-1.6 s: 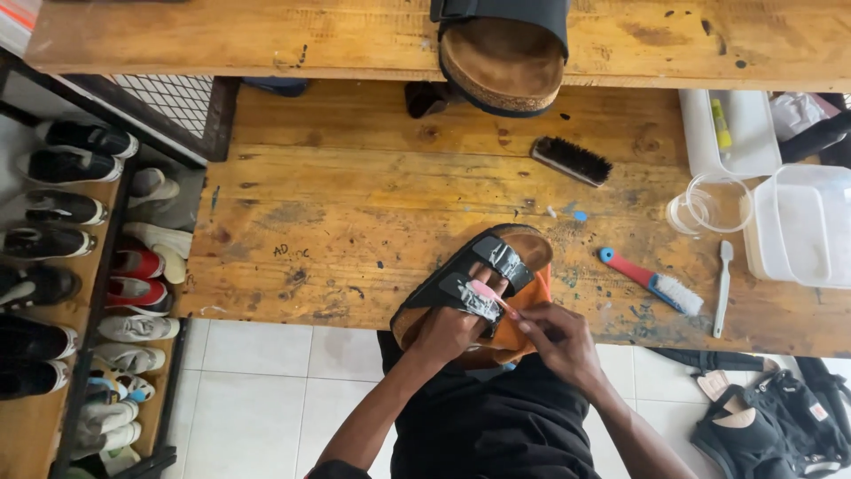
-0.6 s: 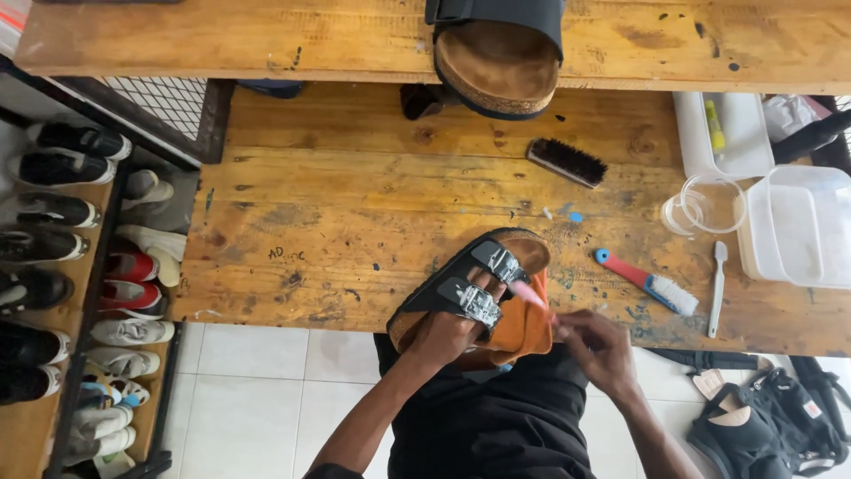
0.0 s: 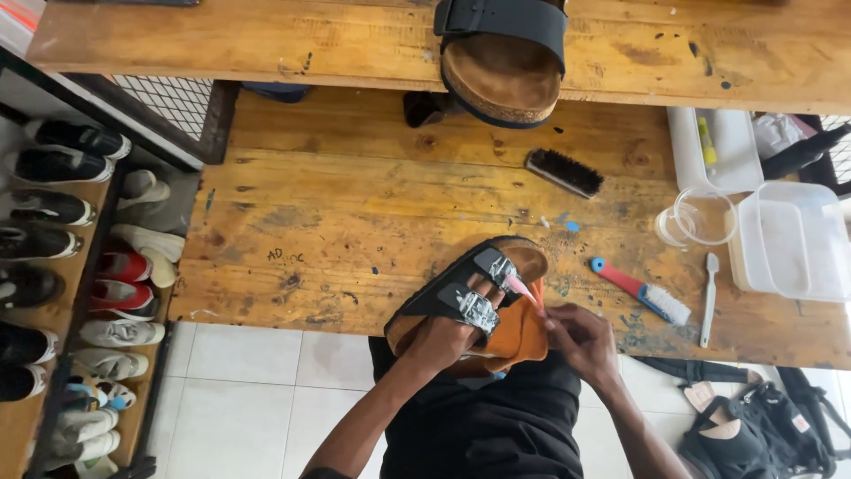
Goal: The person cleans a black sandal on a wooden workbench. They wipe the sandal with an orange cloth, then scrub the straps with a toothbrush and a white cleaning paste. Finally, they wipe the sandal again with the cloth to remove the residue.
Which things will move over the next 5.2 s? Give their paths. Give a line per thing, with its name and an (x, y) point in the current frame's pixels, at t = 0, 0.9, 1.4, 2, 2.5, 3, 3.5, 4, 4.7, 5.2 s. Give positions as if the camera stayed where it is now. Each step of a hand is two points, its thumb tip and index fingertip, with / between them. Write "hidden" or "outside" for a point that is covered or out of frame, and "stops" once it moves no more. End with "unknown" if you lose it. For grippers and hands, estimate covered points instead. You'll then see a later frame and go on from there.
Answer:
black two-strap sandal: (465, 295) (464, 291) (466, 293) (462, 280) (453, 269) (452, 272) (452, 270) (456, 265) (456, 269) (453, 259)
orange cloth: (520, 334) (520, 334) (520, 334) (520, 334) (520, 334) (520, 334) (522, 337) (469, 295) (469, 305) (506, 318)
pink and purple toothbrush: (537, 303) (538, 298) (518, 297) (558, 278) (592, 264) (608, 278) stops
red and blue scrub brush: (641, 291) (641, 291) (641, 291) (641, 291) (641, 291) (656, 276) stops
left hand: (498, 315)/(507, 292) (490, 311)/(502, 287) (492, 314)/(505, 292) (484, 314)/(471, 310) (469, 293)/(457, 297) (460, 291)/(448, 295) (459, 286)/(450, 286) (461, 291)/(456, 291) (464, 289)/(463, 254) (451, 277)/(455, 253)
right hand: (539, 319)/(537, 310) (542, 313)/(538, 304) (525, 312)/(522, 303) (564, 303)/(563, 287) (601, 289)/(600, 281) (591, 287)/(592, 277) (520, 294)/(532, 291) (455, 279)/(434, 263) (481, 330)/(460, 314) (526, 283)/(510, 271)

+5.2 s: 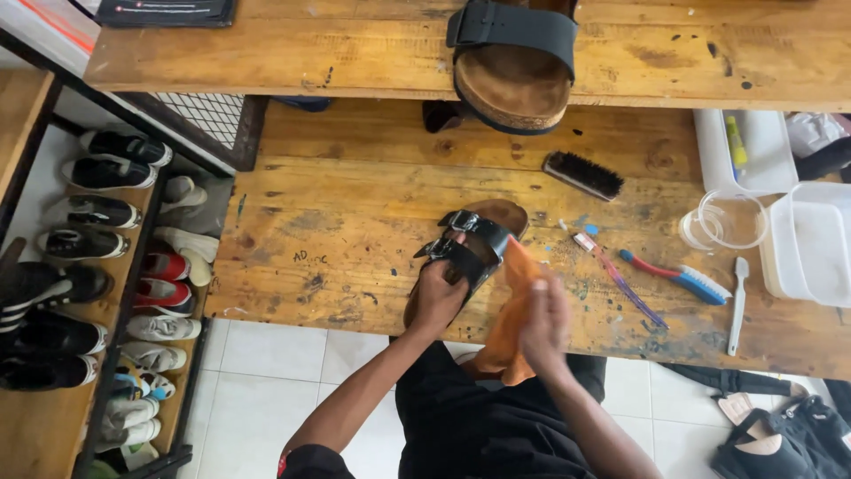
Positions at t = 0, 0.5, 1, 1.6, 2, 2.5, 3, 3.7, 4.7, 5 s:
orange cloth: (513, 317) (510, 337) (516, 315) (484, 324) (540, 294) (536, 310) (512, 303) (539, 330) (569, 395) (491, 371)
left hand: (466, 278)/(470, 254) (467, 275)/(471, 265) (469, 270)/(474, 265) (469, 270)/(470, 243) (468, 273)/(465, 238) (477, 279)/(475, 280) (484, 285)/(474, 285) (485, 281)/(476, 280) (506, 392)/(521, 378) (530, 404)/(540, 396)
right hand: (540, 284)/(524, 272) (465, 335)/(464, 303) (547, 262)/(545, 245) (494, 313)/(489, 272) (554, 245)/(550, 215) (536, 283)/(537, 258) (483, 255)/(482, 238) (568, 293)/(561, 298) (629, 385)/(632, 390) (549, 446)/(542, 375)

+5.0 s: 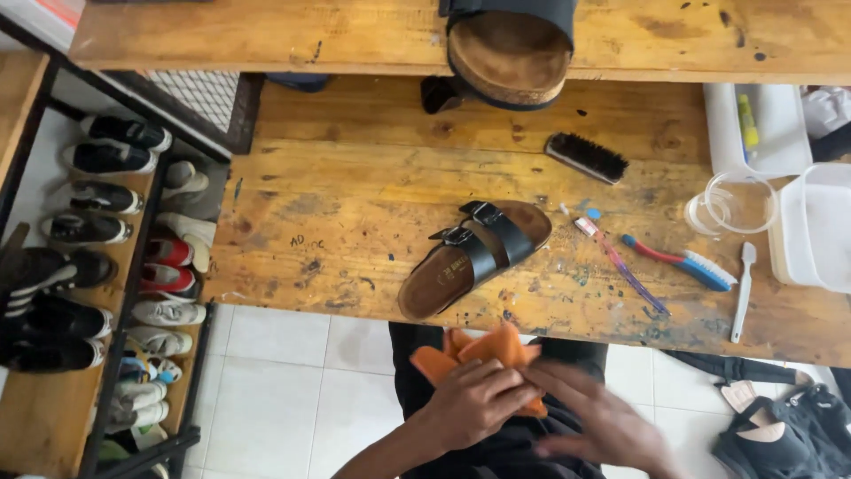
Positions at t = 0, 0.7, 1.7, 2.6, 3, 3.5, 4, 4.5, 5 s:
black two-strap sandal: (475, 257) (477, 254) (468, 238) (495, 250) (465, 280) (469, 333) (486, 339) (477, 327) (475, 350)
orange cloth: (481, 359) (550, 315) (551, 235) (483, 302) (608, 305) (517, 281) (534, 282) (537, 275) (524, 304)
left hand: (523, 392)/(534, 385) (492, 263)/(495, 233) (455, 295)/(467, 230) (481, 336)/(510, 272) (505, 327)/(505, 269) (524, 336)/(531, 311) (549, 347)/(553, 315) (479, 332)/(514, 295) (501, 351)/(515, 315)
right hand: (542, 434)/(537, 363) (606, 301)/(586, 281) (511, 300)/(503, 274) (504, 365)/(497, 319) (647, 322)/(645, 305) (499, 325)/(501, 280) (527, 303)/(529, 277) (576, 288)/(567, 291) (531, 318)/(526, 307)

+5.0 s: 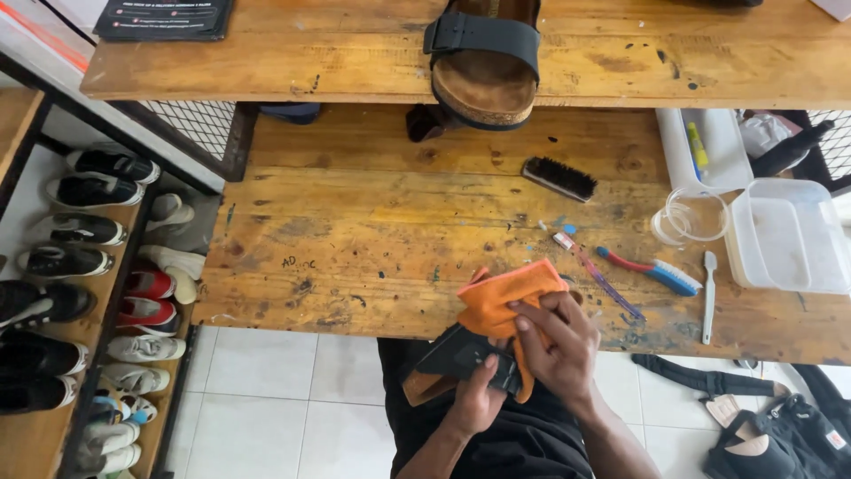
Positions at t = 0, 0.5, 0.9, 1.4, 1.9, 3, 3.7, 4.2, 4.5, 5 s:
black two-strap sandal: (468, 354) (477, 339) (470, 340) (453, 353) (463, 347) (452, 328) (443, 335) (438, 331) (452, 329) (460, 310)
orange cloth: (513, 303) (554, 295) (533, 296) (494, 300) (485, 326) (493, 351) (491, 352) (524, 358) (502, 338) (508, 352)
left hand: (493, 354)/(504, 320) (473, 342)/(497, 317) (485, 350)/(505, 319) (453, 344)/(500, 331) (428, 347)/(496, 320) (413, 360)/(484, 309) (417, 366)/(501, 320) (409, 372)/(449, 303) (411, 367)/(471, 313) (435, 314)/(500, 286)
right hand: (520, 316)/(515, 306) (609, 292)/(591, 299) (542, 313)/(538, 305) (530, 343)/(515, 321) (481, 375)/(471, 358) (495, 391)/(473, 369) (495, 385)/(473, 375) (553, 346)/(543, 328) (508, 356)/(488, 343) (487, 379)/(498, 331)

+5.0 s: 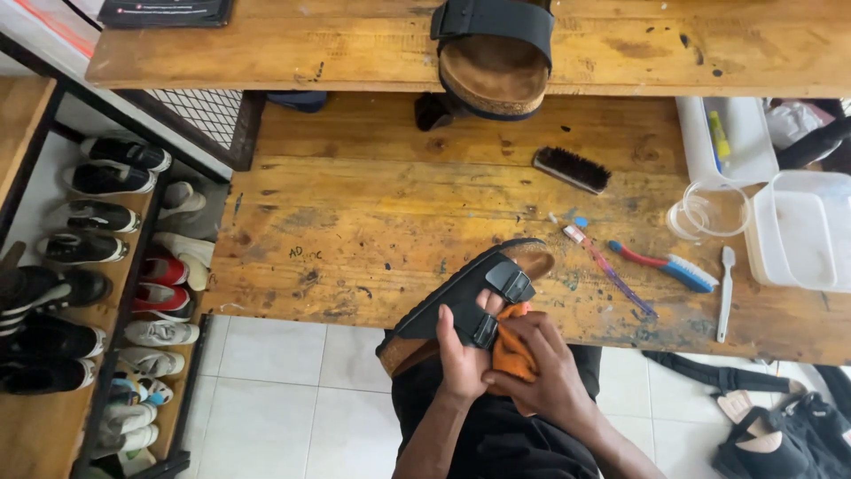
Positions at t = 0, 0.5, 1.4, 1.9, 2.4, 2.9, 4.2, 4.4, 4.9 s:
black two-strap sandal: (465, 303) (508, 316) (522, 339) (528, 351) (527, 353) (523, 346) (523, 318) (525, 318) (504, 305)
orange cloth: (515, 346) (541, 333) (549, 338) (552, 344) (546, 337) (540, 342) (548, 358) (548, 366) (562, 374)
left hand: (440, 307)/(507, 279) (500, 346)/(528, 325) (500, 353)/(495, 327) (498, 352)/(498, 327) (498, 344)/(496, 323) (500, 355)/(493, 330) (505, 357)/(498, 332) (498, 358)/(496, 330) (495, 352)/(483, 324)
right hand: (493, 372)/(505, 324) (524, 345)/(528, 317) (521, 360)/(531, 326) (531, 368)/(529, 354) (522, 365)/(522, 328) (522, 359)/(517, 347) (523, 363)/(531, 355) (519, 377)/(527, 374) (583, 395)/(572, 378)

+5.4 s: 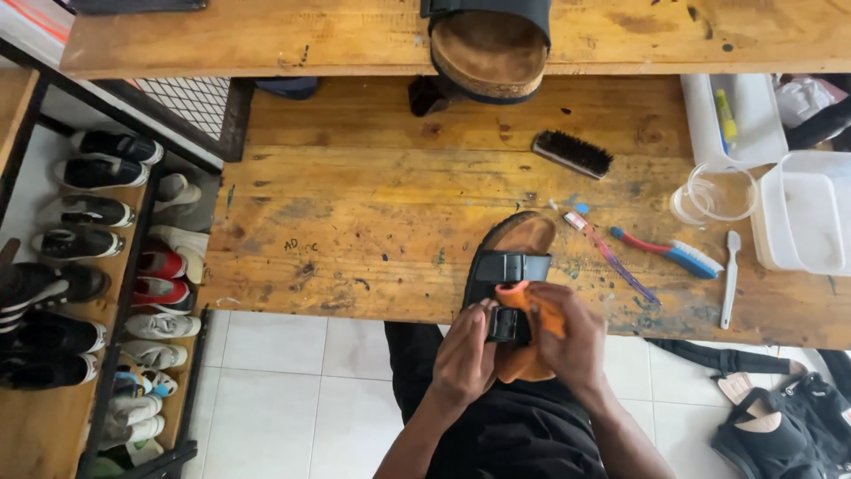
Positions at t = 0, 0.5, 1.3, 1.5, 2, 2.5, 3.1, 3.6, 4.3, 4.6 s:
black two-strap sandal: (507, 295) (513, 290) (505, 295) (504, 295) (490, 294) (491, 294) (486, 279) (486, 279) (482, 281) (448, 245)
orange cloth: (532, 333) (543, 315) (524, 306) (522, 304) (528, 297) (490, 314) (518, 366) (501, 377) (514, 419) (517, 410)
left hand: (497, 334)/(482, 315) (485, 308)/(473, 279) (497, 314)/(444, 265) (494, 315)/(434, 263) (483, 311)/(447, 258) (473, 313)/(433, 262) (497, 365)/(491, 311) (488, 381)/(478, 362) (487, 280)/(507, 238) (454, 251)/(433, 220)
right hand: (534, 306)/(531, 297) (543, 294)/(537, 281) (510, 307)/(510, 288) (512, 303)/(513, 284) (524, 284)/(521, 270) (465, 321)/(465, 316) (531, 354)/(518, 337) (492, 390)/(494, 356) (529, 432)/(514, 412) (530, 380)/(526, 387)

